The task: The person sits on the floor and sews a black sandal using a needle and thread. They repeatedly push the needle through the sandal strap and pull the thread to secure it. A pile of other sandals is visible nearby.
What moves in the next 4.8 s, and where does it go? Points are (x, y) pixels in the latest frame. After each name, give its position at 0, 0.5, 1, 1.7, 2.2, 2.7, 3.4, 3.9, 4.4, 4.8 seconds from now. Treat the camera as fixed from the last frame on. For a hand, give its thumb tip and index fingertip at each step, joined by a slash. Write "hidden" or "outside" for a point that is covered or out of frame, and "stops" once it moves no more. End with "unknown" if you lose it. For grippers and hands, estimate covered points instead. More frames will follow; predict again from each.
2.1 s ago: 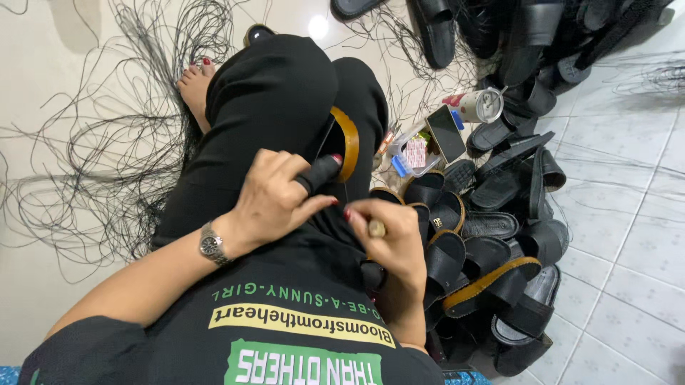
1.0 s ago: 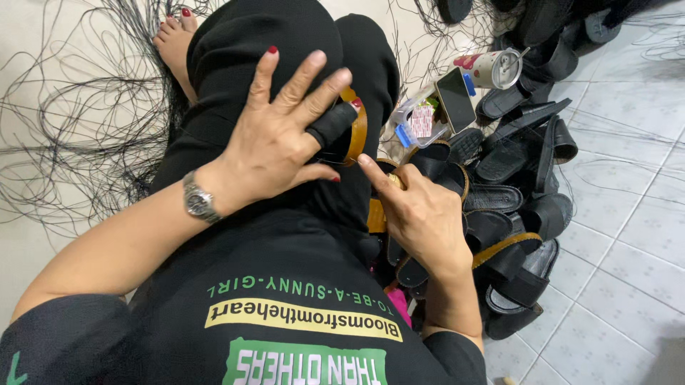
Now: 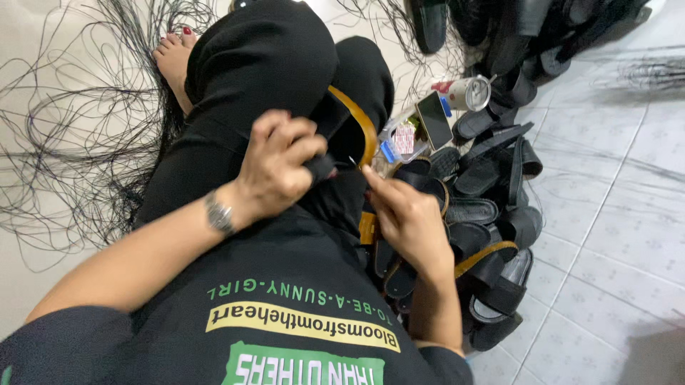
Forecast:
black sandal with tan sole: (351, 128) (351, 128) (346, 129) (342, 127) (337, 128) (337, 128) (340, 126) (332, 112) (329, 114) (346, 114)
wooden-handled sewing awl: (375, 180) (373, 175) (401, 213) (347, 206) (338, 201) (617, 268) (375, 191) (400, 153) (405, 168) (389, 185)
black sewing thread: (340, 167) (344, 163) (355, 179) (328, 179) (315, 168) (299, 147) (338, 168) (340, 159) (355, 156) (334, 167)
left hand: (343, 168)/(320, 159) (335, 168)/(336, 163) (340, 167)/(346, 141) (317, 181)/(313, 177) (310, 192)/(323, 131) (119, 35)/(79, 19) (336, 150)/(297, 161) (324, 156)/(306, 155) (329, 167)/(333, 147) (327, 189)/(334, 142)
right hand: (375, 193)/(359, 166) (371, 187)/(366, 166) (367, 212)/(369, 204) (333, 180)/(329, 172) (330, 169)/(322, 159) (614, 243)/(605, 254) (347, 166)/(349, 174) (376, 142)/(379, 132) (383, 158)/(380, 146) (359, 178)/(358, 156)

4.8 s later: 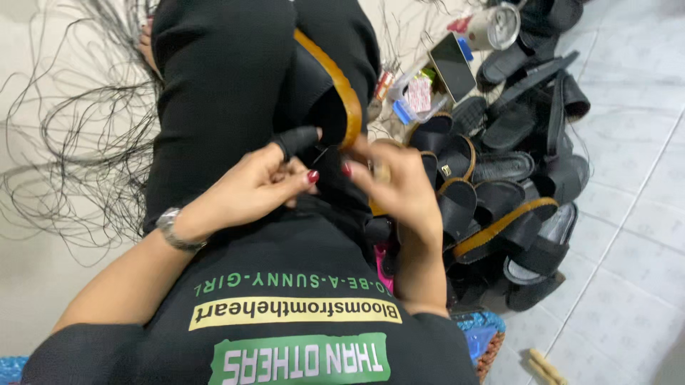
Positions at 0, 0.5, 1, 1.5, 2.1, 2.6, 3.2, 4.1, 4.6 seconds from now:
wooden-handled sewing awl: (380, 171) (377, 170) (385, 167) (384, 162) (365, 169) (357, 170) (390, 197) (375, 200) (449, 215)
black sewing thread: (320, 156) (269, 144) (216, 131) (208, 137) (325, 164) (337, 161) (343, 172) (342, 170) (270, 126)
right hand: (343, 167)/(342, 141) (371, 178)/(359, 147) (378, 177)/(359, 140) (377, 178)/(363, 133) (357, 180)/(356, 156) (361, 179)/(354, 159) (352, 201)/(356, 199) (344, 198)/(336, 180) (468, 187)/(487, 201)

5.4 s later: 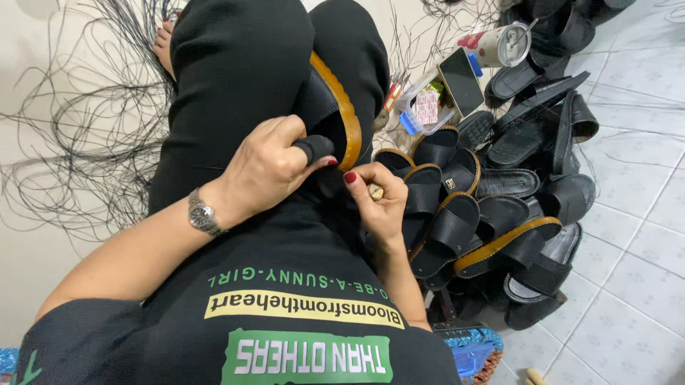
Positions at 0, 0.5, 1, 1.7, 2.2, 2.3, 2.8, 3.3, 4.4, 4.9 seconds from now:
wooden-handled sewing awl: (375, 191) (354, 247) (380, 188) (393, 182) (368, 176) (363, 195) (367, 189) (408, 229) (358, 234) (423, 212)
black sewing thread: (338, 170) (333, 199) (250, 142) (228, 142) (301, 168) (318, 174) (346, 178) (361, 194) (325, 177) (329, 183)
left hand: (336, 157)/(299, 161) (343, 191)/(306, 188) (173, 104)/(90, 102) (351, 163)/(328, 150) (338, 174)/(340, 127) (315, 196)/(297, 163) (333, 191)/(338, 175) (341, 180)/(347, 134) (295, 161)/(297, 126) (313, 203)/(281, 194)
right hand: (347, 173)/(347, 179) (326, 249)/(318, 225) (377, 192)/(362, 167) (392, 201)/(370, 155) (359, 189)/(355, 158) (355, 209)/(356, 181) (368, 197)/(359, 176) (367, 231)/(372, 224) (344, 187)/(340, 183) (398, 191)/(405, 167)

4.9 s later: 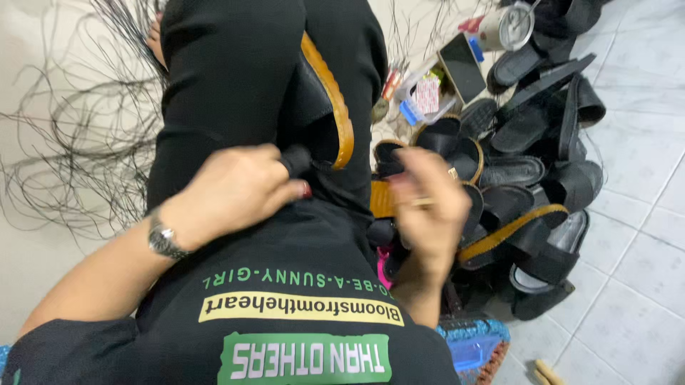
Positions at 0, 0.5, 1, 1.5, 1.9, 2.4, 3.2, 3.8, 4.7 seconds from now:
black sandal with tan sole: (319, 103) (321, 97) (319, 104) (319, 104) (333, 98) (322, 92) (323, 100) (323, 102) (319, 111)
wooden-handled sewing awl: (420, 201) (367, 182) (382, 285) (375, 181) (386, 180) (357, 171) (396, 224) (392, 214) (599, 249)
black sewing thread: (323, 173) (330, 160) (296, 163) (294, 155) (218, 145) (266, 160) (355, 189) (349, 187) (265, 153)
left hand: (306, 194)/(275, 185) (329, 139)/(287, 152) (254, 152)/(210, 119) (298, 183)/(294, 78) (341, 166)/(323, 144) (331, 172)/(308, 147) (324, 183)/(326, 173) (334, 173)/(343, 152) unknown
right hand: (394, 180)/(400, 155) (335, 167)/(337, 172) (386, 283)/(347, 276) (374, 185)/(353, 162) (382, 197)/(362, 153) (362, 184)/(344, 157) (396, 239)/(385, 205) (354, 213)/(357, 213) (592, 217)/(633, 227)

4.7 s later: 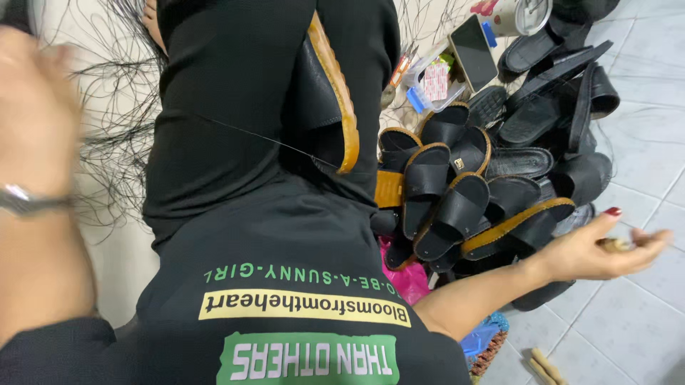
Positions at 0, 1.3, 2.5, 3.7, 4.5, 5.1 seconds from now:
wooden-handled sewing awl: (614, 245) (375, 201) (383, 181) (358, 186) (400, 207) (418, 185)
black sewing thread: (268, 139) (339, 173) (218, 105) (330, 190) (356, 189) (364, 178)
right hand: (609, 211)/(653, 224) (348, 176)/(347, 180) (381, 193)/(358, 161) (360, 195)/(359, 173) (365, 212)/(369, 208) (389, 194)/(391, 195)

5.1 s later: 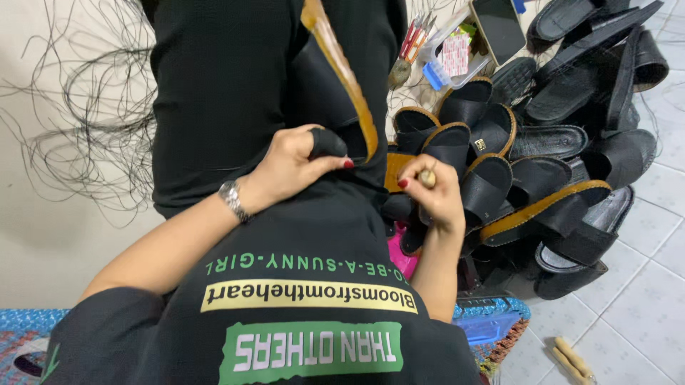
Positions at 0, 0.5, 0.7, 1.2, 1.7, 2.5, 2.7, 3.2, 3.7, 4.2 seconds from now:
black sandal with tan sole: (334, 86) (322, 83) (322, 83) (319, 74) (326, 66) (326, 66) (326, 66) (328, 66) (329, 62) (316, 60)
wooden-handled sewing awl: (426, 178) (336, 209) (542, 204) (357, 141) (386, 210) (340, 246) (382, 177) (392, 166) (375, 152) (372, 158)
black sewing thread: (369, 171) (330, 180) (280, 136) (248, 136) (341, 171) (325, 177) (256, 134) (208, 137) (202, 135) (339, 152)
left hand: (346, 165)/(345, 153) (315, 171)/(310, 176) (215, 107)/(193, 121) (344, 195)/(310, 164) (327, 172)/(290, 183) (303, 155)/(321, 163) (52, 32)/(36, 39) (346, 152)/(320, 128) (348, 132)/(325, 113) (310, 191)/(316, 177)
right hand: (396, 187)/(398, 188) (351, 174)/(346, 167) (545, 172)/(554, 171) (335, 127)/(347, 75) (357, 178)/(355, 181) (320, 249)/(302, 223) (393, 183)/(369, 157) (393, 177)/(362, 140) (374, 171)/(356, 130) (372, 174)/(371, 154)

